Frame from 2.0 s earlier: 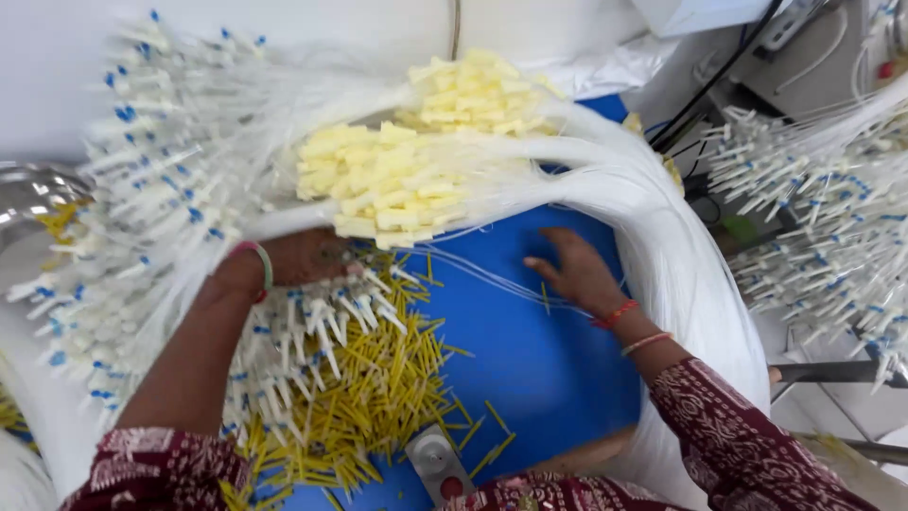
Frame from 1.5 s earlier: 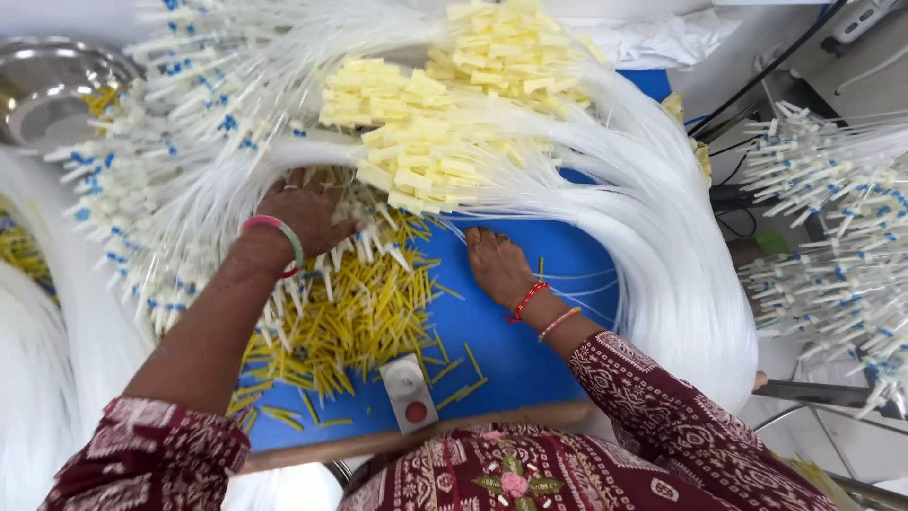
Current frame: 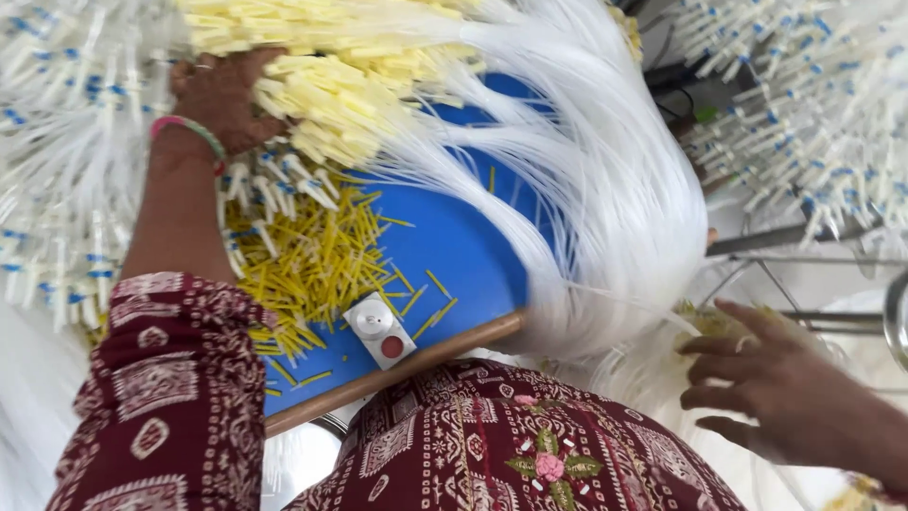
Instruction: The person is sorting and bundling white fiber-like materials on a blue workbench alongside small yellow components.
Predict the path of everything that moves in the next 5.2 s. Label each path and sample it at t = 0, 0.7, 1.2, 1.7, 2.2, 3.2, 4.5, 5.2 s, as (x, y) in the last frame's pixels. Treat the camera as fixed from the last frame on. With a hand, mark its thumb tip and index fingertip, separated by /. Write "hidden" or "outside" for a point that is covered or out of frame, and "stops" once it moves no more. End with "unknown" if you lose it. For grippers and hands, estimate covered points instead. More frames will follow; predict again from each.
large white tubing bundle with pale yellow clamps: (333, 78) (321, 93) (311, 94) (303, 71) outside (311, 0) (294, 10) (294, 10)
round steel stool: hidden hidden hidden hidden hidden hidden (259, 477) (323, 469)
left hand: (290, 135)/(283, 56) (290, 135)/(269, 53) (259, 128)/(239, 52) (265, 125)/(228, 31) (195, 3)/outside (204, 46)/outside outside outside
right hand: (703, 445)/(685, 417) (515, 232)/(498, 221) (599, 234)/(564, 198) (656, 56)/(646, 36) outside (536, 62)/(543, 33) (378, 403)/(369, 398) (396, 410)/(419, 411)

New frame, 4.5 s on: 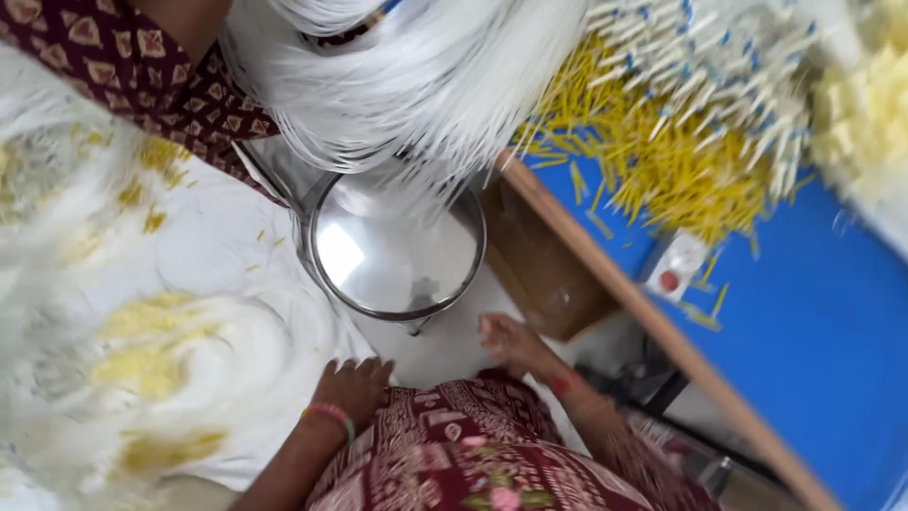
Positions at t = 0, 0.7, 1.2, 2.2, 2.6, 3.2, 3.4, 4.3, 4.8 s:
round steel stool: (397, 238) (419, 294) (455, 333) (546, 235) hidden hidden hidden hidden hidden
left hand: (383, 405)/(391, 366) (257, 426)/(268, 386) (320, 339)/(339, 309) (532, 212)/(582, 181) (530, 197)/(575, 161) (517, 193)/(545, 157) (535, 135)/(544, 90) (531, 130)/(546, 90) (563, 143)/(578, 100)
right hand: (490, 328)/(483, 315) (470, 341)/(470, 363) (511, 371)/(533, 377) (737, 336)/(753, 338) (705, 344)/(727, 333) (697, 331)/(715, 316) (683, 317)/(703, 312) (690, 306)/(734, 293) (693, 311)/(737, 298)

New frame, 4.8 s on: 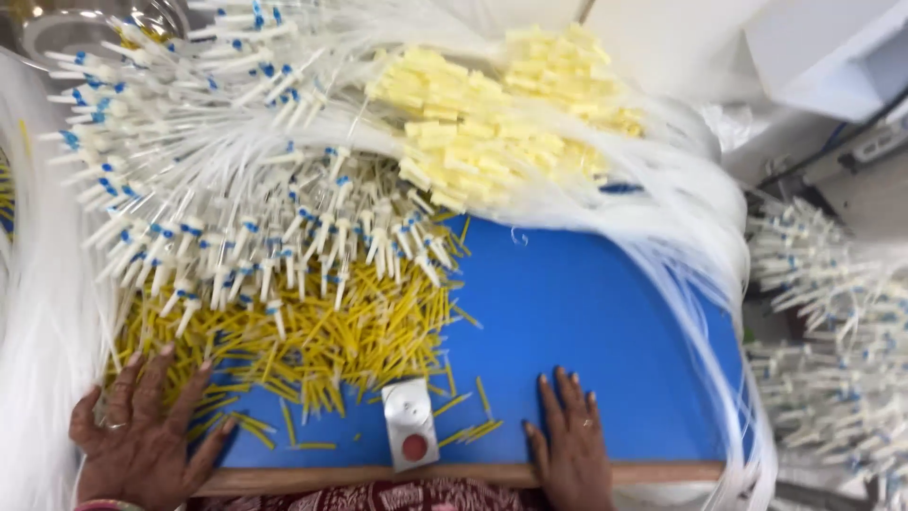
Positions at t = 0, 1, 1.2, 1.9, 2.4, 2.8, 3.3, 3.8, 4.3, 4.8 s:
smaller white tubing bundle with pale yellow clamps: (560, 68) (560, 68) (560, 68) (556, 70) (465, 75) stops
bunch of white tube ends: hidden hidden hidden hidden hidden hidden (673, 353) (713, 365) outside (737, 480)
left hand: (225, 430)/(202, 364) (379, 126)/(367, 78) (446, 60)/outside outside (295, 70)/outside (293, 171)/(297, 88) (530, 277)/(561, 241) (538, 203)/(560, 200) (531, 179)/(558, 170) (700, 483)/(698, 435)
right hand: (523, 422)/(542, 376) (543, 380)/(553, 348) (636, 217)/(652, 199) (620, 147)/(642, 115) (531, 148)/(559, 101) (607, 248)/(622, 220) (583, 259)/(596, 243) (701, 379)/(713, 360) outside (895, 420)/(865, 416)

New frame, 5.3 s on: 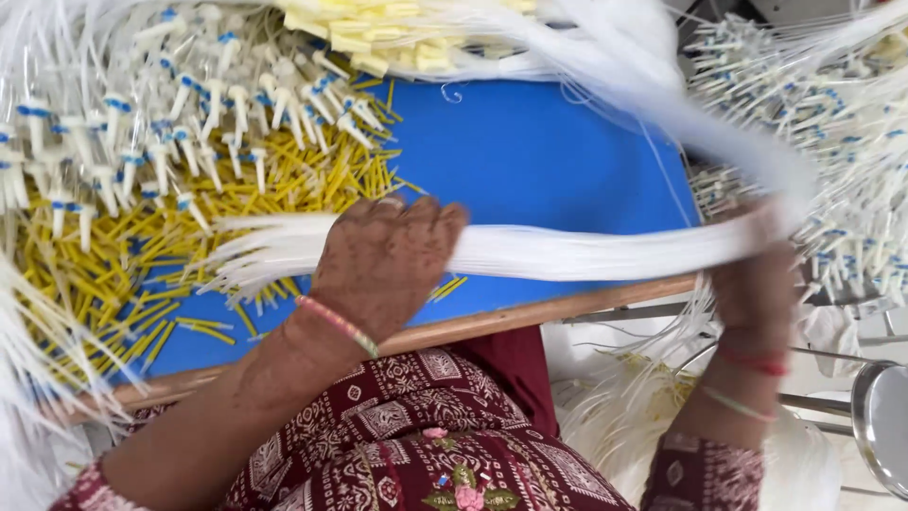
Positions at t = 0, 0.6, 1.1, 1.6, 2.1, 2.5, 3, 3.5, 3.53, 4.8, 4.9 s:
bunch of white tube ends: (475, 250) (428, 281) (370, 307) (374, 312) (358, 319) (366, 335) (354, 328) (366, 296) (362, 293) (420, 316) (428, 315)
thin bunch of white tubes: hidden hidden hidden (382, 309) (416, 303) (654, 273) (486, 228) (365, 284) stops
left hand: (439, 241)/(446, 217) (381, 317)/(387, 267) (436, 310)/(468, 295) (447, 330)/(445, 300) (449, 333)/(446, 305) (450, 354)/(453, 347) (459, 360)/(458, 348) (398, 300)/(406, 292) (387, 294)/(401, 288) (454, 316)/(476, 304) (461, 320)/(483, 309)
right hand: (780, 204)/(756, 193) (468, 330)/(472, 291) (448, 378)/(447, 329) (483, 343)/(484, 315) (484, 336)/(487, 316) (740, 200)/(704, 200) (517, 129)/(529, 130) (503, 387)/(492, 342) (510, 392)/(499, 349) (367, 241)/(335, 194) (376, 254)/(334, 197)

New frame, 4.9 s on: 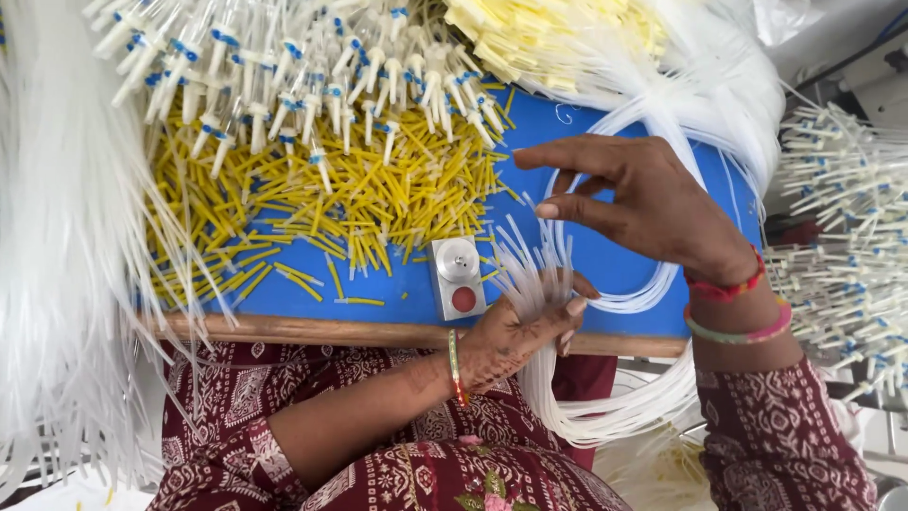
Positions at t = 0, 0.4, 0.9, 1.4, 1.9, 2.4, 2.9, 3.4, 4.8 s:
bunch of white tube ends: (539, 291) (522, 283) (509, 268) (579, 262) (485, 279) (600, 255) (588, 267) (577, 275) (543, 324)
left hand: (577, 301)/(590, 298) (552, 283)/(578, 279) (528, 214)/(536, 224) (453, 323)/(441, 296) (429, 335)/(423, 326) (519, 290)/(486, 248) (570, 285)/(574, 271) (519, 200)/(509, 208) (576, 351)/(560, 325)
right hand: (546, 218)/(524, 160) (547, 242)/(529, 227) (509, 359)/(560, 264) (561, 327)/(553, 334) (522, 353)/(520, 342) (587, 338)/(569, 331) (577, 339)/(560, 350) (570, 356)/(557, 368) (576, 362)/(533, 341)

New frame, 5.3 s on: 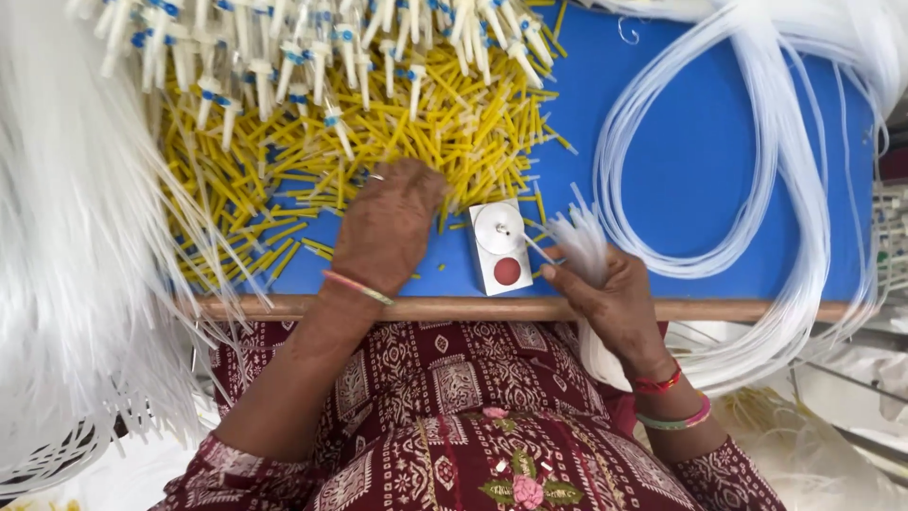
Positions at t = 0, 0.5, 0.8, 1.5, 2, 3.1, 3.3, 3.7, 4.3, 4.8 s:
bunch of white tube ends: (585, 253) (555, 258) (533, 257) (577, 249) (569, 269) (565, 266) (587, 249) (495, 310) (581, 252) (554, 257)
small yellow connector: hidden (481, 259) (491, 266) (510, 279) (511, 283) (502, 282) (477, 275) (452, 273) hidden hidden
small yellow connector: (376, 261) (376, 261) (376, 261) (376, 261) (376, 261) (376, 261) (388, 252) (413, 233) (441, 250) (472, 254)
left hand: (429, 204)/(437, 185) (490, 256)/(475, 255) (486, 263)/(486, 242) (502, 278)/(518, 289) (500, 282)/(511, 287) (486, 295)/(490, 299) (422, 279)/(413, 275) (400, 244)/(389, 234) (434, 251)/(426, 247) (459, 250)/(450, 247)
right hand: (546, 273)/(547, 256) (541, 272)/(552, 265) (540, 278)/(549, 259) (529, 280)/(529, 279) (528, 288)/(530, 271) (527, 283)/(525, 276) (546, 261)/(540, 258) (507, 305)/(498, 285) (551, 273)/(548, 245) (529, 262)/(536, 243)

